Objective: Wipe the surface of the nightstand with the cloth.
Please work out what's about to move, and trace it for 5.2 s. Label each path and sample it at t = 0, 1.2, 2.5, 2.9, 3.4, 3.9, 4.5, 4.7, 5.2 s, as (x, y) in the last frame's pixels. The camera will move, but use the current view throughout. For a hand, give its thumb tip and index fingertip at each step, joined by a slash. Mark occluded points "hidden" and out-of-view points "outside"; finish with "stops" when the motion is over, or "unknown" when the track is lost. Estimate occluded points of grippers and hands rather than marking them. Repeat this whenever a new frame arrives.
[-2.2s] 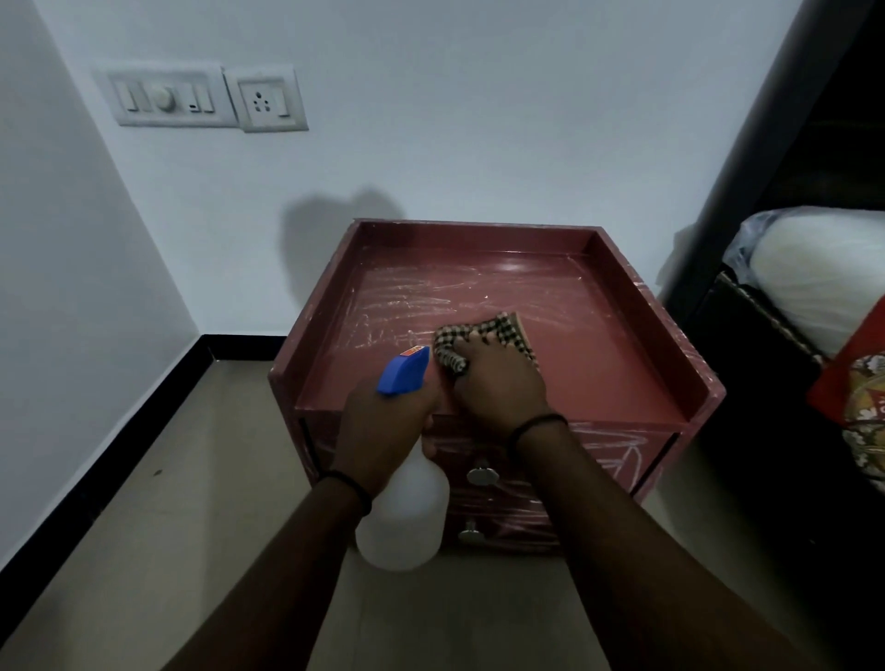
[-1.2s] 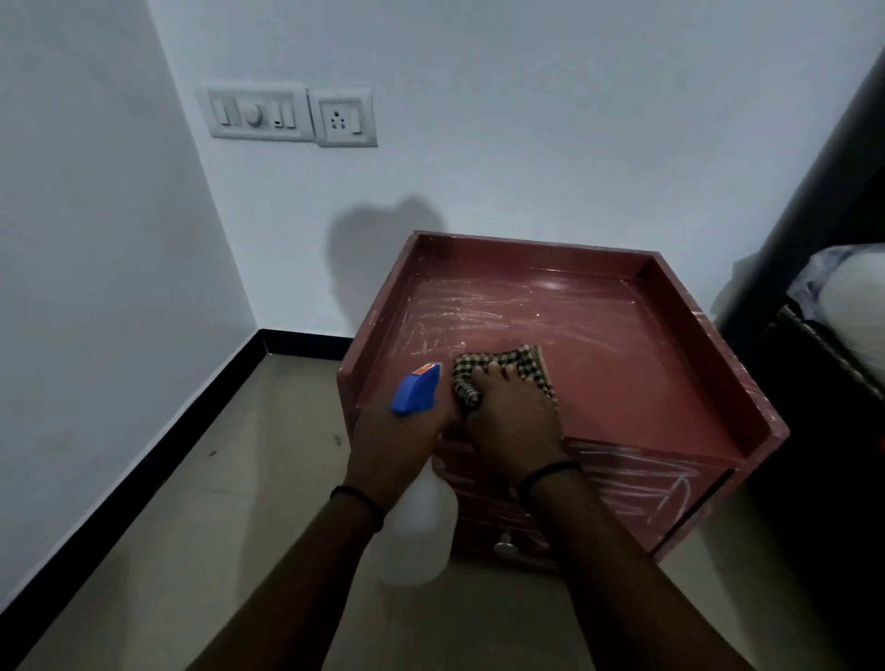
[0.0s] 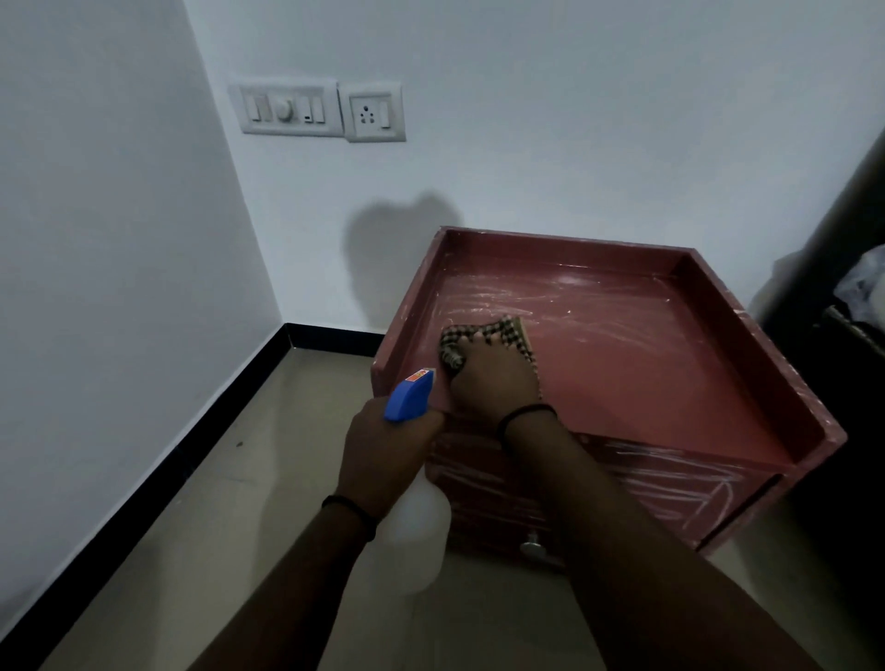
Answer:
translucent spray bottle with blue nozzle: (412, 498) (385, 505) (414, 493) (438, 496) (413, 482) (470, 484) (489, 495) (504, 491) (569, 509)
checkered cloth: (488, 347) (451, 337) (470, 357) (505, 355) (487, 349) (656, 356) (715, 397) (722, 407) (733, 415)
left hand: (431, 416)/(415, 434) (402, 424)/(396, 433) (447, 414)/(430, 424) (471, 420)/(456, 431) (447, 403)/(436, 412) (504, 413)/(500, 416) (535, 420)/(516, 429) (539, 417)/(536, 427) (601, 440)/(612, 442)
right hand: (461, 362)/(462, 347) (417, 359)/(427, 355) (447, 384)/(441, 350) (493, 373)/(477, 354) (452, 370)/(446, 356) (628, 373)/(612, 358) (700, 438)/(673, 381) (700, 432)/(672, 384) (703, 435)/(675, 400)

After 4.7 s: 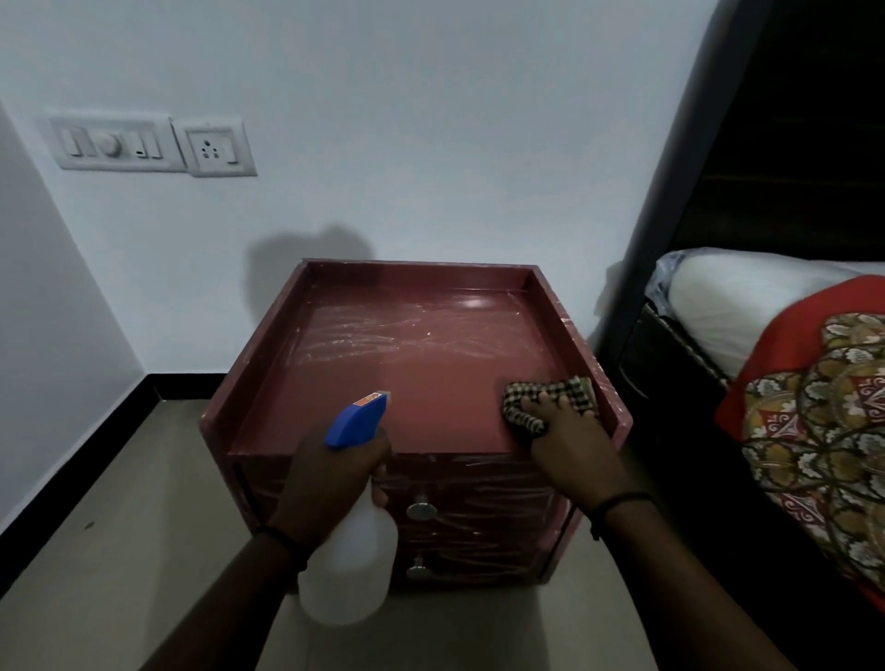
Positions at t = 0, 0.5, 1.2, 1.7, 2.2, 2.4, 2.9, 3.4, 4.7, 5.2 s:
translucent spray bottle with blue nozzle: (353, 523) (412, 528) (434, 516) (416, 506) (416, 499) (413, 493) (456, 425) (459, 398) (516, 379) (490, 379)
checkered cloth: (549, 405) (555, 411) (557, 416) (522, 387) (532, 421) (548, 428) (552, 366) (562, 344) (575, 361) (563, 320)
left hand: (385, 442)/(383, 452) (441, 455)/(449, 455) (460, 437)/(469, 432) (446, 427)/(450, 434) (446, 423)/(455, 414) (450, 419)/(438, 428) (492, 348)/(471, 371) (493, 309)/(480, 338) (531, 340)/(526, 346) (499, 347)/(495, 342)
right hand: (533, 431)/(511, 390) (530, 434)/(514, 405) (527, 433)/(523, 409) (543, 376)/(528, 364) (545, 417)/(534, 401) (548, 411)/(563, 398) (550, 357)/(553, 341) (558, 333)/(563, 309) (572, 358)/(573, 343) (556, 322)/(557, 313)

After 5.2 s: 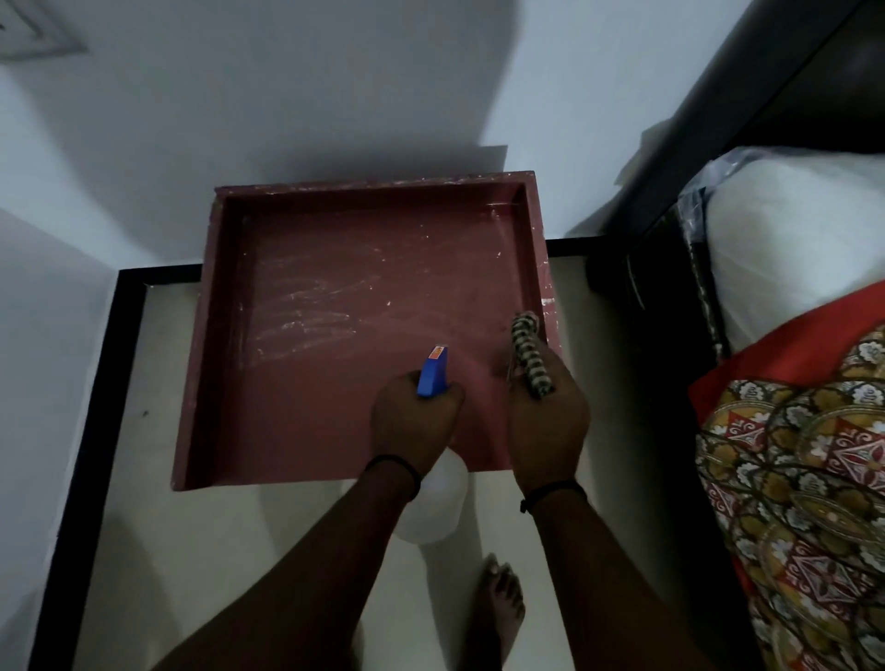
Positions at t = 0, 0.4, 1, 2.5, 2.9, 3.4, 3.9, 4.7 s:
translucent spray bottle with blue nozzle: (433, 458) (419, 493) (416, 468) (383, 460) (374, 457) (363, 464) (351, 468) (366, 466)
checkered cloth: (528, 357) (493, 383) (496, 361) (474, 292) (468, 352) (465, 374) (449, 376) (426, 327)
left hand: (451, 391)/(441, 409) (439, 422)/(426, 443) (433, 405)/(418, 424) (406, 399)/(389, 416) (392, 394)/(378, 411) (383, 396)/(373, 412) (377, 400)/(363, 419) (391, 394)/(376, 417)
right hand: (518, 366)/(525, 336) (462, 415)/(474, 367) (485, 398)/(480, 337) (459, 323)/(457, 281) (453, 389)/(451, 333) (443, 414)/(443, 359) (410, 450)/(429, 378) (400, 360)/(405, 313)

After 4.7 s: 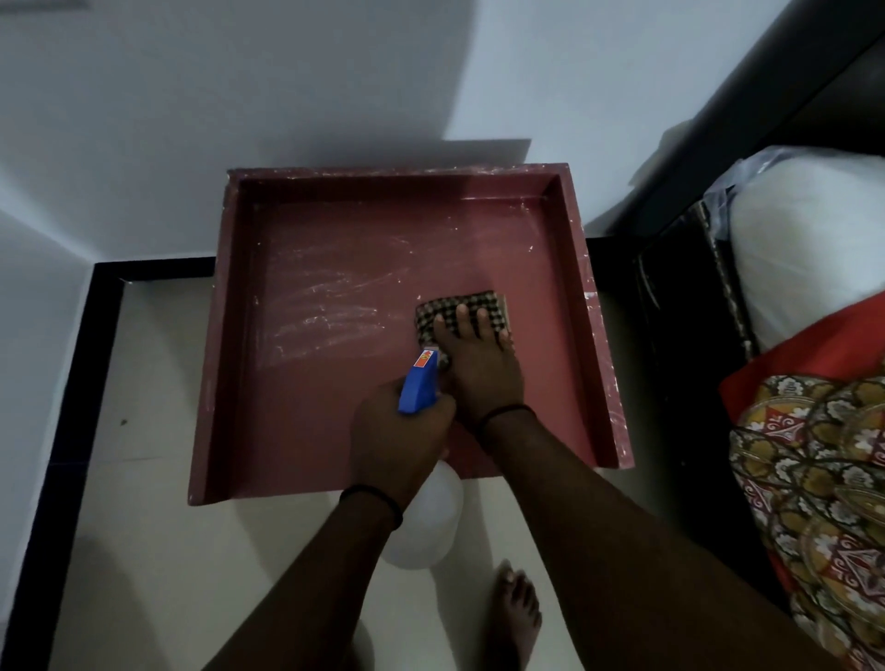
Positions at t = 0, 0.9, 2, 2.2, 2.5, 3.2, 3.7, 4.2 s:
translucent spray bottle with blue nozzle: (420, 473) (386, 476) (332, 490) (332, 487) (318, 498) (293, 496) (270, 505) (233, 527)
checkered cloth: (462, 324) (456, 371) (425, 382) (408, 334) (409, 384) (373, 354) (347, 355) (325, 353)
left hand: (443, 395)/(430, 419) (410, 399)/(397, 424) (357, 407)/(345, 431) (355, 404)/(343, 430) (342, 416)/(329, 438) (318, 410)/(303, 436) (291, 424)/(277, 449) (254, 438)/(259, 465)
right hand: (435, 359)/(438, 310) (408, 430)/(430, 359) (385, 468)/(403, 386) (379, 374)/(384, 317) (360, 454)/(388, 384) (333, 404)/(348, 342) (306, 400)/(326, 348) (288, 394)/(303, 346)

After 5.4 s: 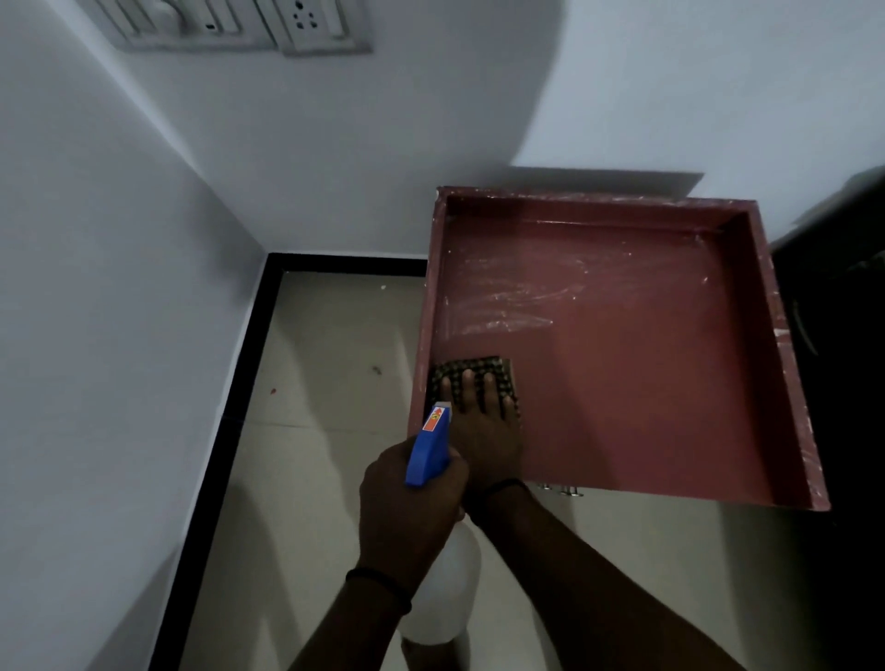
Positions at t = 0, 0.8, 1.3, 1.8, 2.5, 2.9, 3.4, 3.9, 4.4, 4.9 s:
translucent spray bottle with blue nozzle: (437, 540) (438, 555) (475, 606) (614, 670) (698, 633) (651, 494) (690, 415) (696, 411) (705, 416) (740, 414)
checkered cloth: (472, 389) (474, 387) (537, 548) (706, 444) (788, 451) (728, 409) (764, 365) (763, 354) (767, 360) (788, 363)
left hand: (450, 454)/(450, 467) (455, 470)/(455, 474) (496, 491)/(496, 514) (640, 487)/(654, 576) (707, 497)/(715, 524) (682, 418)/(676, 438) (718, 356)/(704, 367) (705, 351)/(707, 358) (702, 350)/(709, 364) (741, 348)/(751, 366)
right hand: (430, 419)/(448, 377) (433, 430)/(449, 389) (534, 516)/(511, 486) (731, 436)/(677, 413) (808, 427)/(763, 416) (748, 394)/(735, 382) (768, 356)/(762, 340) (773, 343)/(769, 327) (777, 349)/(770, 333) (794, 352)/(788, 336)

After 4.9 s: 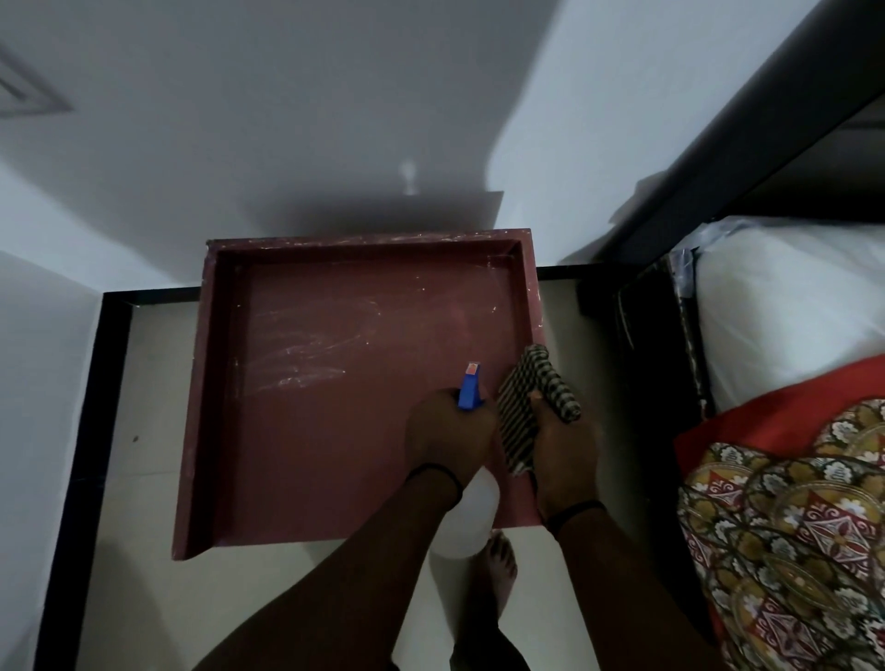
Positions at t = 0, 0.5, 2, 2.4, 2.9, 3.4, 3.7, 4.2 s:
translucent spray bottle with blue nozzle: (463, 473) (435, 485) (389, 480) (374, 487) (345, 494) (329, 498) (321, 497) (318, 497)
checkered cloth: (532, 403) (497, 373) (447, 338) (437, 368) (417, 364) (405, 368) (398, 380) (389, 371)
left hand: (479, 400)/(470, 427) (453, 416)/(442, 440) (404, 409)/(387, 438) (390, 414)/(377, 442) (363, 419)/(351, 448) (346, 418)/(345, 439) (340, 420)/(333, 446) (333, 422)/(326, 451)
right hand: (534, 393)/(536, 375) (501, 387)/(504, 360) (424, 367)/(427, 327) (412, 387)/(414, 343) (391, 393)/(396, 348) (377, 391)/(382, 348) (375, 415)/(374, 369) (369, 409)/(369, 366)

